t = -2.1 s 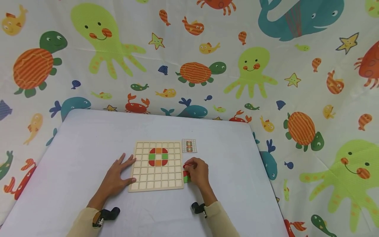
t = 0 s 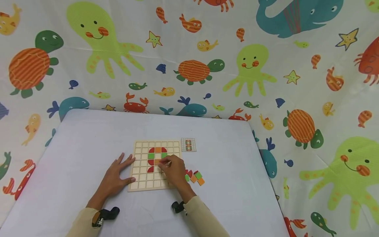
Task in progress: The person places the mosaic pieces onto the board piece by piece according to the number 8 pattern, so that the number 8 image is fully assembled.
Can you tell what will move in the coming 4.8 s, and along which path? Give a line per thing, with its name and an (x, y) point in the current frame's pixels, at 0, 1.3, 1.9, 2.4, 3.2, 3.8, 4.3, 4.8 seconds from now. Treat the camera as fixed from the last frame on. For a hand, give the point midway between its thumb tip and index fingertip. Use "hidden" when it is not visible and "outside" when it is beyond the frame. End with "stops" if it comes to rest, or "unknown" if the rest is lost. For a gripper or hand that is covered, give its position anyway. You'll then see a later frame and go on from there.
orange square tile: (201, 181) hidden (202, 181) (198, 176) (165, 169) (158, 169) stops
right hand: (155, 164) (196, 176) (198, 181) (194, 173) (162, 167) (155, 167) (155, 168) (177, 166)

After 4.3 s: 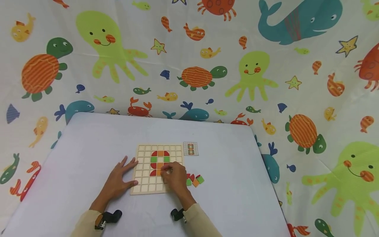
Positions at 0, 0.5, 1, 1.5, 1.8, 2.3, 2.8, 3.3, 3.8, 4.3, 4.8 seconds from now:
red quarter-circle tile: (188, 176) (188, 176) (188, 176) (188, 175) (183, 170) (179, 170) (183, 168) (177, 168) (166, 171) stops
right hand: (158, 171) (179, 169) (184, 176) (184, 175) (180, 170) (176, 169) (179, 169) (174, 167) (164, 170) (163, 171) (163, 173)

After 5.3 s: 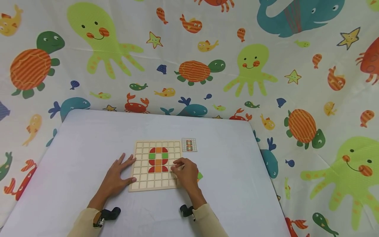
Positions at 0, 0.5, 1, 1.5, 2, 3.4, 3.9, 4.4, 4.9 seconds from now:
green square tile: (200, 176) (200, 176) (200, 177) (200, 177) (201, 180) (154, 175) (150, 176) stops
right hand: (169, 166) (193, 169) (191, 173) (196, 176) (199, 181) (151, 175) (148, 175) (148, 175) (156, 171)

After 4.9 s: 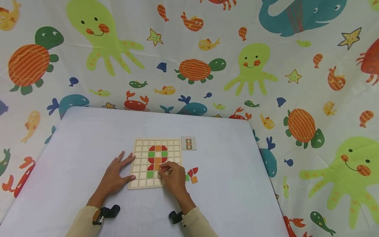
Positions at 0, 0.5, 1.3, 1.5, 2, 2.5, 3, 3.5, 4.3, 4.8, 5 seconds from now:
green square tile: (187, 178) (187, 178) (186, 178) (186, 177) (179, 174) (165, 174) stops
right hand: (155, 170) (178, 173) (182, 180) (183, 179) (176, 175) (161, 174) (160, 173) (174, 169) (185, 172) (184, 173) (180, 173)

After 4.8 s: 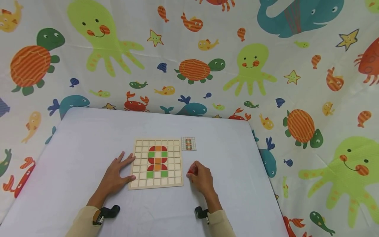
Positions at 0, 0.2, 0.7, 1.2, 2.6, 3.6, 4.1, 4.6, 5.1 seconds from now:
red quarter-circle tile: (191, 170) (185, 172) (165, 176) (152, 181) stops
orange square tile: (195, 179) (195, 179) (195, 179) (195, 179) hidden (191, 181) (178, 177) (164, 181) (160, 181)
right hand: (184, 173) (179, 173) (161, 178) (148, 182) (178, 175) (188, 181) (176, 177) (161, 181) (157, 180)

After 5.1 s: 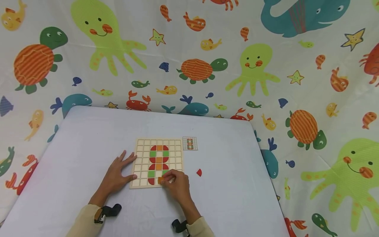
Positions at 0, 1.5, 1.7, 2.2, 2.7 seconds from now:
red quarter-circle tile: (200, 172) (200, 172) (200, 172) (186, 174) (168, 181)
right hand: (158, 180) (196, 171) (196, 172) (183, 174) (166, 180)

